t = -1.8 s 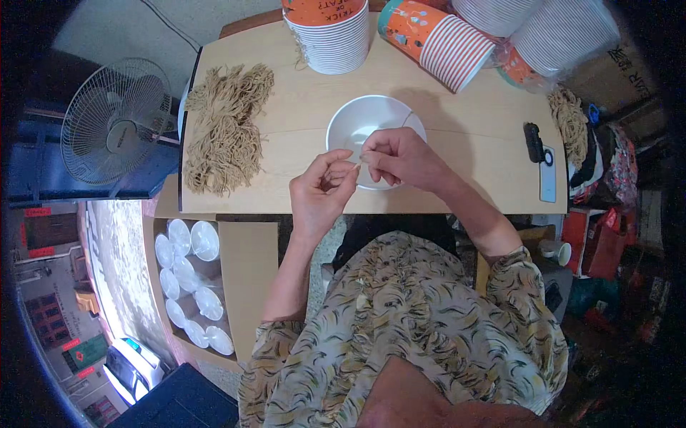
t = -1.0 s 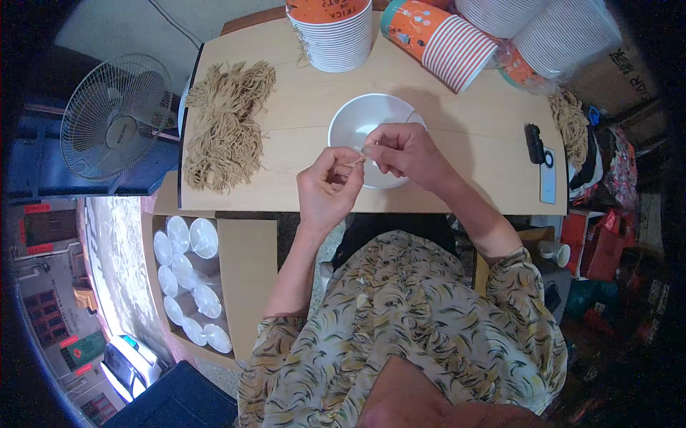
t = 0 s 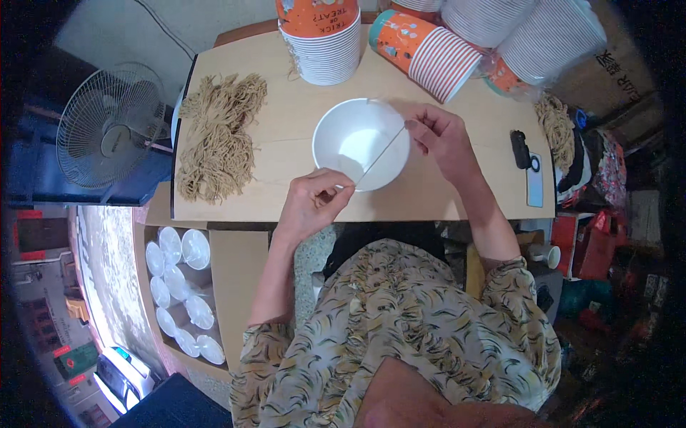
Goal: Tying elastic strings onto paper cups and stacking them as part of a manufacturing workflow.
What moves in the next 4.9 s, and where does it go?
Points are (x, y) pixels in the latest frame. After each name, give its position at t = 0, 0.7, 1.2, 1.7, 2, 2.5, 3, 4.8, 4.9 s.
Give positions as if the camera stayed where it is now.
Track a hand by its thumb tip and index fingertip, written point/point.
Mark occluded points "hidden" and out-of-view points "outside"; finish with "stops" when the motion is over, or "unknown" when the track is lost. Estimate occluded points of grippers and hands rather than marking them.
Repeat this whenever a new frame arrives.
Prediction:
orange Halloween paper cup: (361, 144) (372, 113) (396, 20) outside outside (318, 2) (317, 9) stops
orange Halloween paper cup: hidden hidden hidden hidden hidden hidden (472, 81) (367, 128) (365, 128)
tan elastic string: (379, 156) (320, 145) hidden hidden hidden hidden hidden hidden hidden
left hand: (348, 189)/(351, 182) (316, 149)/(324, 139) (289, 61)/(308, 48) outside (244, 0)/outside (294, 69)/(299, 67) (427, 74)/(427, 67) (221, 143)/(217, 143) (221, 143)/(217, 142)
right hand: (408, 125)/(408, 130) (407, 120)/(406, 42) (432, 82)/outside outside outside outside (492, 70)/(494, 67) (357, 181)/(357, 170) (359, 184)/(358, 174)

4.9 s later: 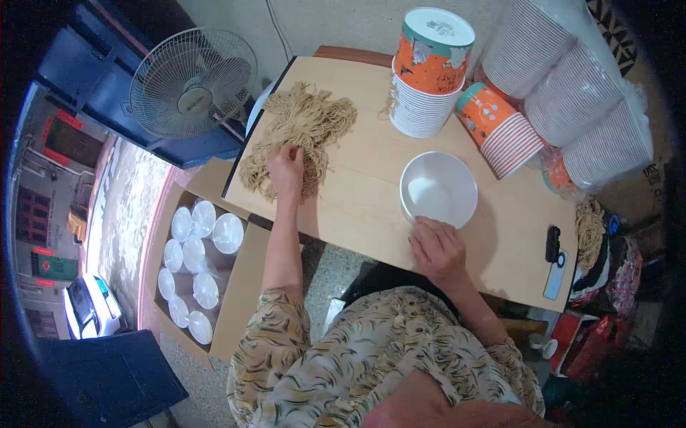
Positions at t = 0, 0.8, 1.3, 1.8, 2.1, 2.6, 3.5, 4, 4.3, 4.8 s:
orange Halloween paper cup: (438, 189) (436, 194) (436, 194) (436, 194) (436, 194) (436, 194) (422, 219) (413, 219) (420, 215) (417, 215)
tan elastic string: hidden (371, 228) (423, 287) (426, 271) (424, 280) (429, 278) (426, 286) stops
left hand: (300, 149)/(296, 146) (388, 254)/(386, 253) (414, 303)/(415, 300) (410, 255)/(415, 244) (413, 254)/(416, 251) (422, 262)/(424, 259) (397, 207)/(404, 203) (394, 205)/(402, 198) (393, 208)/(402, 202) (393, 201)/(400, 201)
right hand: (418, 236)/(421, 227) (393, 245)/(385, 251) (430, 246)/(422, 248) (427, 261)/(424, 261) (429, 266)/(426, 265) (440, 261)/(436, 261) (441, 230)/(447, 225) (418, 235)/(426, 232) (425, 234)/(431, 232) (413, 247)/(416, 245)

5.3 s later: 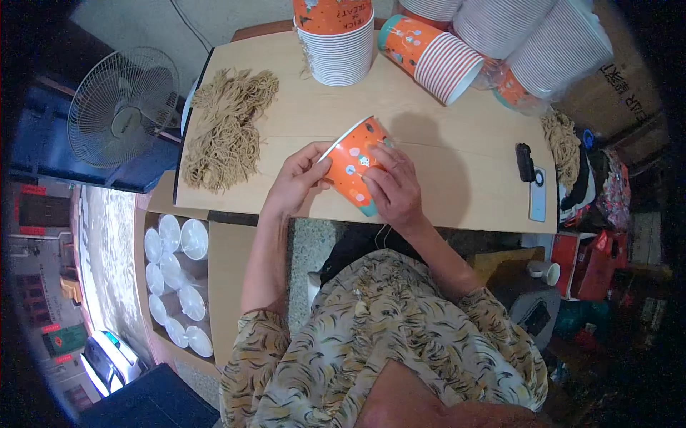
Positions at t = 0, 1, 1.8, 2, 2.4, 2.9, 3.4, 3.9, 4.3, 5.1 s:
left hand: (329, 158)/(338, 151) (321, 176)/(327, 167) (336, 160)/(344, 152) (332, 163)/(340, 155) (328, 162)/(336, 154) (335, 158)/(340, 152) (342, 165)/(344, 155) (354, 199)/(361, 188) (327, 172)/(331, 152) (345, 143)/(352, 133)
right hand: (368, 177)/(373, 172) (363, 187)/(365, 182) (365, 191)/(368, 185) (376, 179)/(381, 172) (370, 181)/(374, 174) (374, 179)/(379, 174) (386, 178)/(391, 172) (389, 166)/(390, 160) (375, 167)/(378, 164) (372, 179)/(376, 176)

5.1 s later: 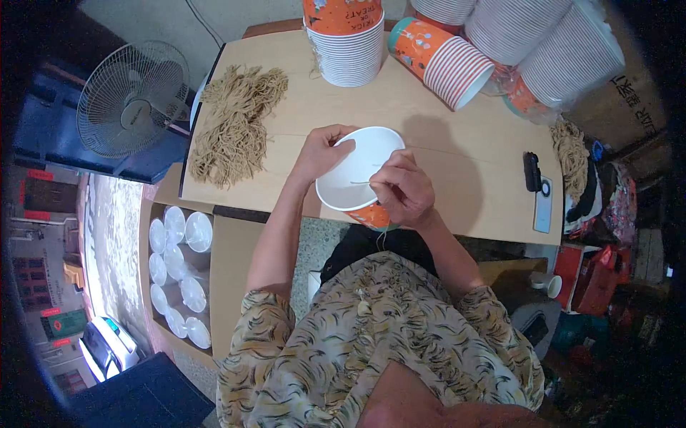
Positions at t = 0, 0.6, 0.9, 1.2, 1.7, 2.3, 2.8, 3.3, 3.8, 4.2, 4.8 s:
orange Halloween paper cup: (361, 174) (363, 175) (366, 168) (339, 140) (355, 160) (354, 158) (350, 149) (333, 144) (331, 142) (337, 133) (343, 138)
tan elastic string: (382, 235) (383, 236) (384, 234) (386, 234) (384, 235) (384, 234) (384, 234) (383, 224) (380, 217) (379, 180) (390, 169)
left hand: (352, 145)/(360, 135) (339, 148)/(338, 140) (358, 203)/(355, 183) (330, 194)/(342, 185) (346, 211)/(351, 197) (345, 208)/(348, 198) (343, 203)/(355, 190) (335, 192)/(350, 181) (332, 188)/(347, 177) (335, 176)/(351, 153) (373, 168)/(374, 187)
right hand: (375, 182)/(379, 180) (381, 179)/(383, 177) (381, 156)/(382, 153) (383, 172)/(386, 174) (373, 190)/(378, 189) (372, 192)/(377, 193) (368, 190)/(372, 188) (374, 177)/(371, 170) (367, 205)/(369, 205) (385, 211)/(390, 209) (415, 158)/(406, 150)

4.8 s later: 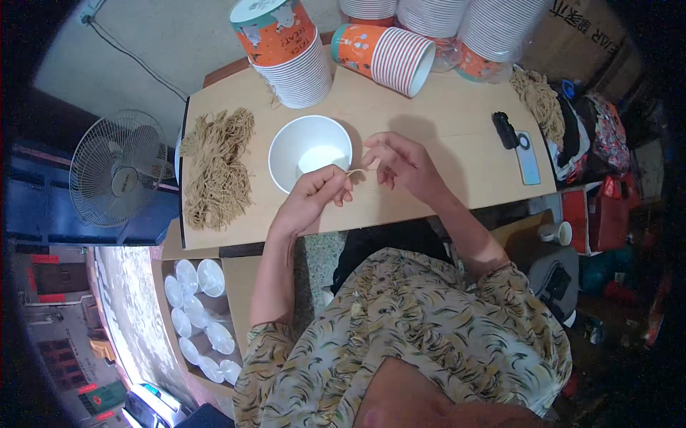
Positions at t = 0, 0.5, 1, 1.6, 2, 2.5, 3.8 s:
left hand: (342, 173)/(349, 191) (345, 173)/(355, 186) (346, 180)/(353, 178) (344, 183)/(343, 172) (344, 187)/(340, 177) (342, 184)/(339, 171) (344, 181)/(345, 177)
right hand: (377, 153)/(368, 149) (371, 168)/(369, 166) (363, 161)/(362, 162) (354, 169)/(355, 171) (349, 172)/(352, 175) (349, 169)/(351, 173) (356, 179)/(357, 180)

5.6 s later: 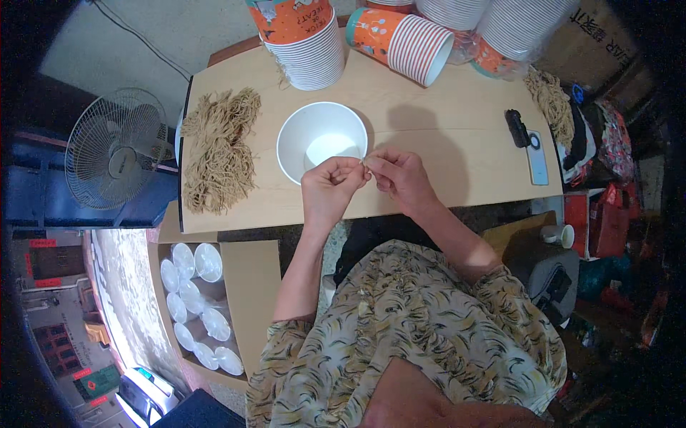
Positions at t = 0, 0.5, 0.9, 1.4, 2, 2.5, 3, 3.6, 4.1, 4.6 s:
orange Halloween paper cup: (323, 141) (323, 141) (323, 141) (323, 141) (323, 141) (323, 141) (323, 141) (323, 141) (322, 143) (305, 140)
tan elastic string: (364, 164) (366, 164) (368, 167) (361, 172) (365, 176) (362, 172) (363, 169) (365, 172) (392, 177) (389, 131)
left hand: (361, 167)/(362, 164) (365, 169)/(364, 164) (361, 173)/(363, 169) (357, 175)/(356, 172) (357, 179)/(355, 173) (359, 178)/(357, 175) (359, 175)/(358, 171) (362, 180)/(361, 172) (348, 186)/(348, 181) (323, 182)/(319, 167)
right hand: (370, 160)/(368, 165) (372, 159)/(370, 164) (373, 150)/(369, 152) (366, 174)/(363, 171) (371, 168)/(365, 172) (364, 171)/(364, 172) (371, 157)/(368, 162) (373, 173)/(376, 170) (425, 173)/(428, 176) (440, 132)/(428, 120)

